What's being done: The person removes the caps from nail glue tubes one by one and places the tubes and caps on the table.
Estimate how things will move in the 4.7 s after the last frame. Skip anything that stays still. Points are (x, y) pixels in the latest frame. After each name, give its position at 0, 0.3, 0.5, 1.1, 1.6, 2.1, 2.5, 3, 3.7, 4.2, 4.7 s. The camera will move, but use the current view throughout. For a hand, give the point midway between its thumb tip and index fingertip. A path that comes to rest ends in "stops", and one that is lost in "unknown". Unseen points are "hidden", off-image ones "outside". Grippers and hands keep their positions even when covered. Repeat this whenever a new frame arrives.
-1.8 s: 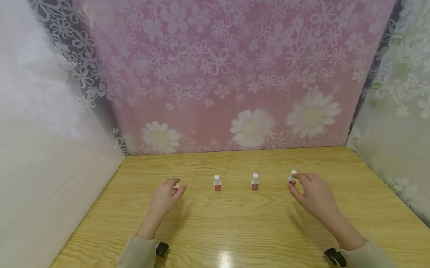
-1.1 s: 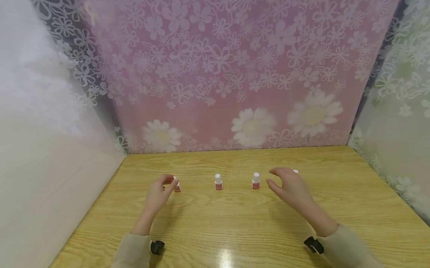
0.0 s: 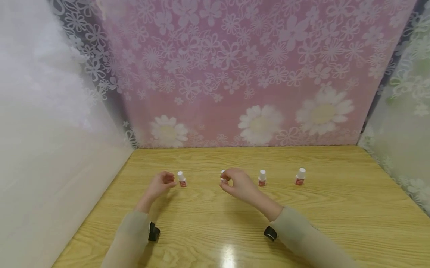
left hand: (180, 179) (182, 179) (184, 180) (188, 180) stops
right hand: (224, 182) (210, 186) (205, 185) (192, 177) (185, 174) stops

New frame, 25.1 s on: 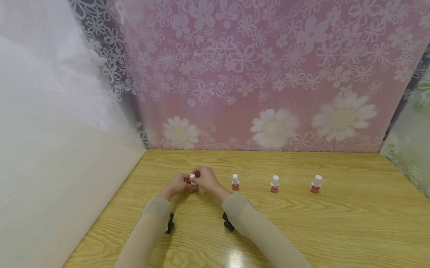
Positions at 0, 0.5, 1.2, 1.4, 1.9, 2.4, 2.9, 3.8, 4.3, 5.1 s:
white nail glue cap: (192, 176) (192, 177) (193, 177) (193, 177) (192, 176) (192, 173) (192, 171) (192, 169) (193, 170) (201, 164)
right hand: (196, 176) (195, 175) (196, 177) (195, 177) (195, 176) (195, 172) (195, 170) (195, 168) (196, 168) (204, 161)

